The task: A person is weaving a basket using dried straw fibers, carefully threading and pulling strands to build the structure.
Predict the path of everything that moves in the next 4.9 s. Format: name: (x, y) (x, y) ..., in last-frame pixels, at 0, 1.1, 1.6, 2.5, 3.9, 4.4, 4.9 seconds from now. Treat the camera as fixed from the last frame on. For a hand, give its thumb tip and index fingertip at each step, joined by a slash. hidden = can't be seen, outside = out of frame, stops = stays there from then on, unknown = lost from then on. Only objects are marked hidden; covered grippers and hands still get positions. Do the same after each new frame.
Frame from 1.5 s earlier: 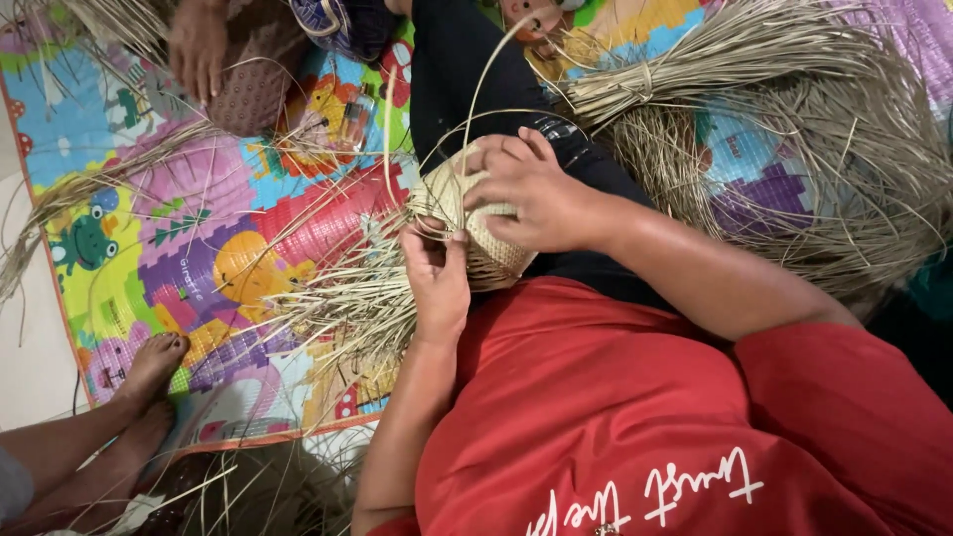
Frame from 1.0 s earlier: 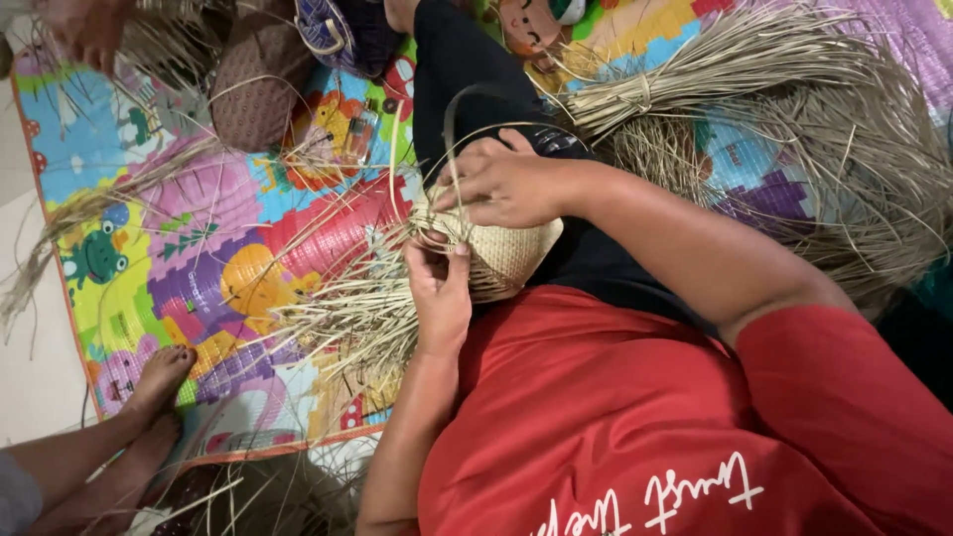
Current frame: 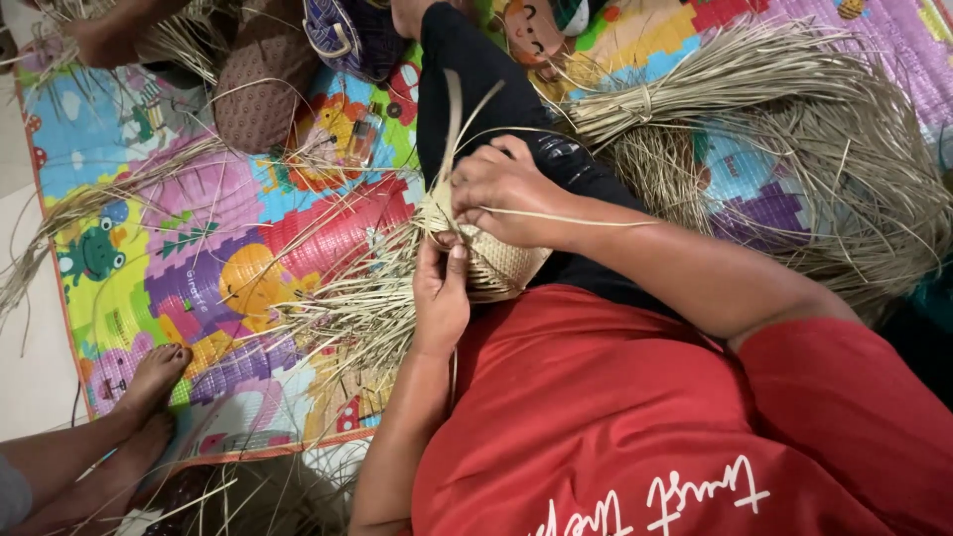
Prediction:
long straw weaving strand: (558, 217) (495, 131) (482, 127) (458, 119) (525, 209) (540, 213) (521, 202)
left hand: (463, 245)/(466, 243) (460, 245)/(453, 251) (367, 266)/(358, 270) (465, 256)/(447, 244) (477, 257)/(454, 252) stops
right hand: (461, 218)/(454, 214) (449, 235)/(461, 226) (466, 201)/(471, 195) (473, 201)/(475, 195) (572, 122)/(566, 120) (585, 119)/(584, 123) (611, 52)/(590, 65)

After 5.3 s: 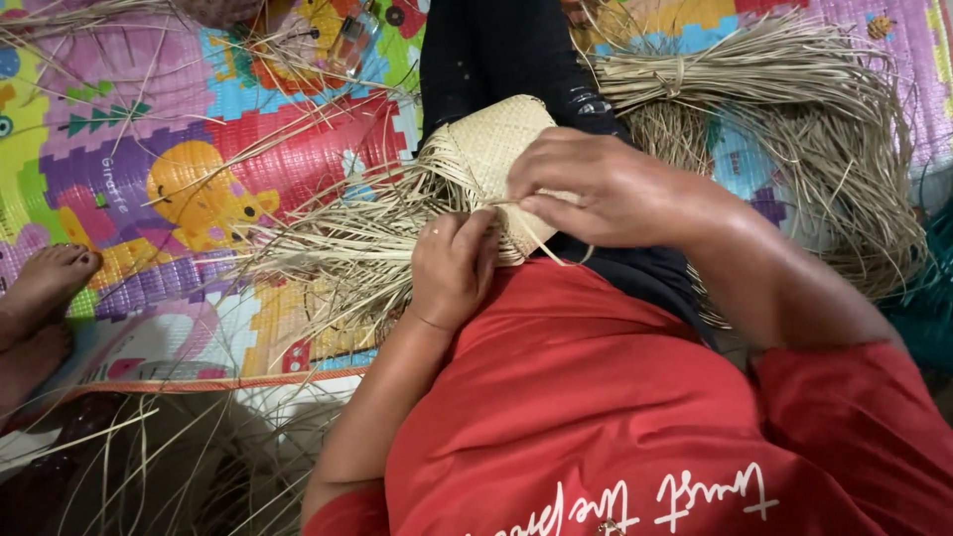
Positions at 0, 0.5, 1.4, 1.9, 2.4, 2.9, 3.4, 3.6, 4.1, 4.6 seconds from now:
long straw weaving strand: (548, 250) (525, 250) (494, 269) (510, 257) (506, 267) (522, 255) (596, 153) (612, 197) (557, 245) (583, 244)
left hand: (493, 238)/(489, 211) (494, 237)/(487, 209) (499, 237)/(484, 223) (495, 235)/(488, 210) (500, 236)/(486, 222) (497, 233)/(488, 214) (491, 229)/(483, 205) (483, 226)/(466, 201) (484, 183)/(468, 186) (460, 195)/(432, 199)
right hand: (530, 199)/(522, 208) (498, 198)/(511, 202) (481, 220)/(489, 212) (501, 202)/(520, 205) (486, 228)/(494, 215) (534, 163)/(513, 168) (790, 16)/(769, 23) (676, 101)/(677, 106) (565, 185)/(570, 189) (629, 178)/(633, 179)

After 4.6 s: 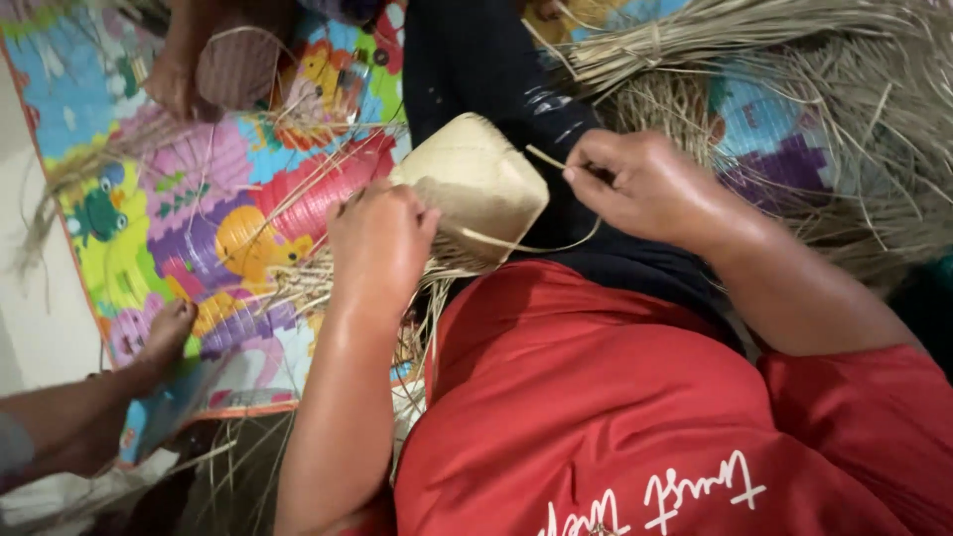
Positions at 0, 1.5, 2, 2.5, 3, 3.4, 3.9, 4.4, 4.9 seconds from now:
partly woven straw basket: (462, 194) (445, 196) (439, 201) stops
long straw weaving strand: (536, 249) (497, 254) (507, 249) (506, 244) (509, 236) (511, 236) (512, 228) stops
left hand: (437, 214)/(413, 222) (429, 219)/(430, 220) (435, 218)/(431, 219) (436, 218)/(433, 220) (437, 219)/(433, 221) (438, 218)/(434, 221) (440, 229)/(441, 229) (439, 228)/(431, 213) (437, 222)/(436, 220)
right hand: (570, 179)/(576, 179) (457, 209)/(471, 204) (463, 208)/(477, 206) (456, 214)/(479, 209) (459, 211)/(472, 207) (458, 215)/(473, 209) (465, 212)/(476, 206) stops

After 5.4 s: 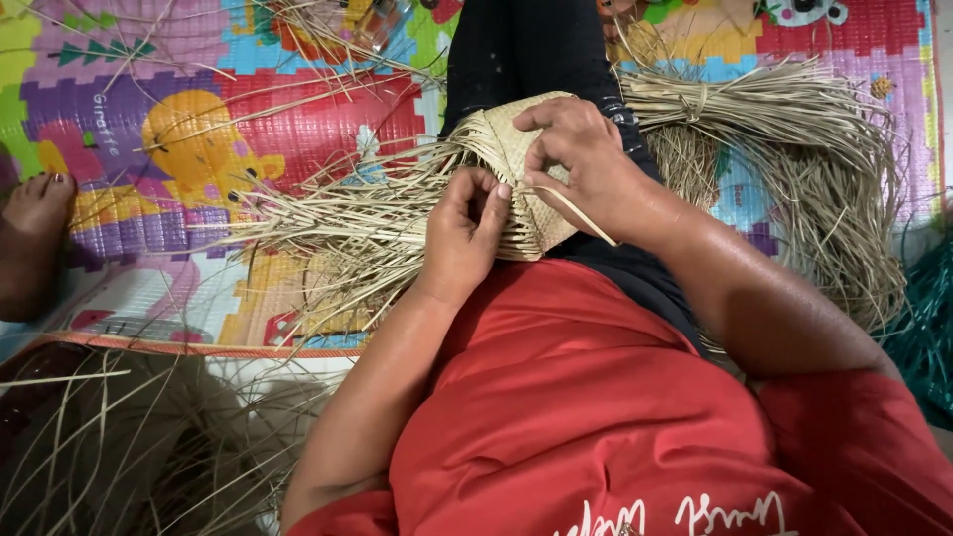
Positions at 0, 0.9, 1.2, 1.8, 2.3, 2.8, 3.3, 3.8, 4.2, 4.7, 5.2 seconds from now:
long straw weaving strand: (584, 217) (590, 224) (587, 218) (588, 218) (585, 219) (587, 222) (581, 222) (592, 219) (596, 224) (592, 228) (559, 252)
left hand: (507, 191)/(499, 194) (510, 194)/(504, 200) (507, 192)/(503, 197) (508, 193)/(503, 196) (507, 192)/(503, 198) (508, 194)/(504, 200) (508, 194)/(504, 196) (541, 224)/(506, 197) stops
right hand: (535, 186)/(541, 178) (538, 184)/(549, 182) (534, 182)/(543, 179) (540, 187)/(549, 182) (535, 185)/(541, 179) (538, 191)/(550, 189) (527, 182)/(536, 176) (526, 180)/(529, 183) (541, 191)/(539, 177) (555, 173)/(552, 186) (521, 191)/(522, 178)

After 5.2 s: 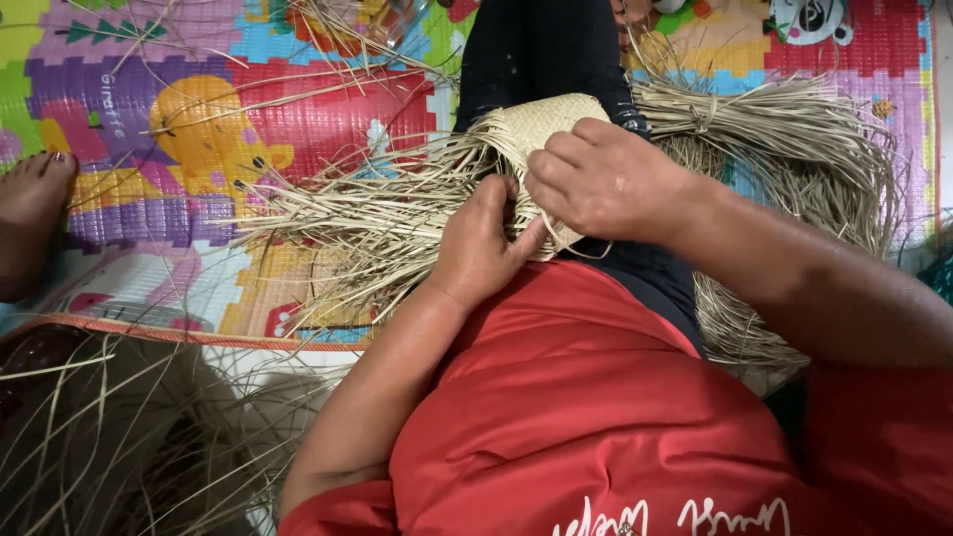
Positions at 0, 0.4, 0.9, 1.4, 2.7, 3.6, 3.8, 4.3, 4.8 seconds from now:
partly woven straw basket: (515, 171) (512, 170) (519, 179) (512, 174) (508, 174) (516, 176) (516, 177) (515, 176) (540, 172)
long straw weaving strand: (569, 249) (563, 251) (604, 250) (599, 251) (585, 260) (593, 263) (599, 262) (595, 260) (585, 238)
left hand: (546, 224)/(516, 196) (546, 226)/(515, 198) (548, 229)/(514, 205) (541, 229)/(509, 204) (545, 228)/(508, 207) (544, 231)/(505, 207) (544, 230)/(507, 205) (542, 231)/(505, 209) (482, 186)/(489, 173)
right hand: (533, 188)/(535, 174) (528, 190)/(542, 174) (537, 187)/(541, 176) (532, 177)/(529, 170) (532, 185)/(530, 173) (530, 186)/(534, 178) (536, 182)/(540, 179) (520, 186)/(533, 183) (593, 167)/(575, 149)

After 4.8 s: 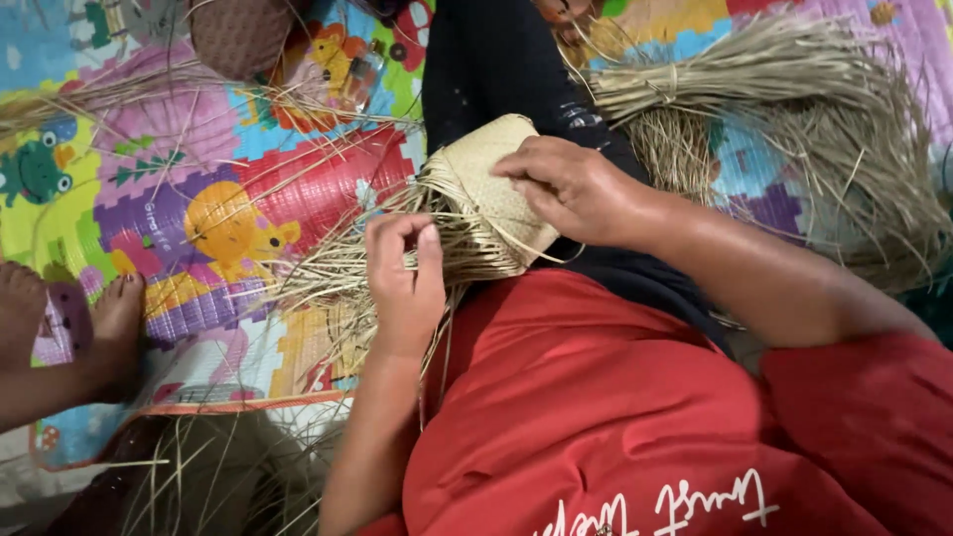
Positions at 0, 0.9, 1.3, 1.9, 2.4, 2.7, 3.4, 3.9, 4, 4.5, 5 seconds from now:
long straw weaving strand: (533, 250) (511, 274) (503, 284) (488, 279) (497, 286) (501, 291) (498, 290) (505, 275) (514, 256) (522, 267) (507, 270)
left hand: (425, 229)/(429, 216) (447, 215)/(447, 210) (445, 228)/(437, 216) (449, 208)/(459, 215) (440, 230)/(436, 225) (446, 232)/(441, 226) (461, 211)/(458, 222) (479, 212)/(477, 221) (482, 213)/(476, 216) (490, 222)/(474, 214) (491, 226)/(477, 217)
right hand: (522, 183)/(499, 173) (502, 193)/(494, 191) (500, 198)/(497, 192) (492, 201)/(491, 195) (489, 205)/(487, 200) (487, 209)/(488, 201) (487, 210)/(483, 190) (498, 212)/(496, 207) (501, 208)/(496, 201) (490, 212)/(502, 209) (485, 217)/(492, 212)

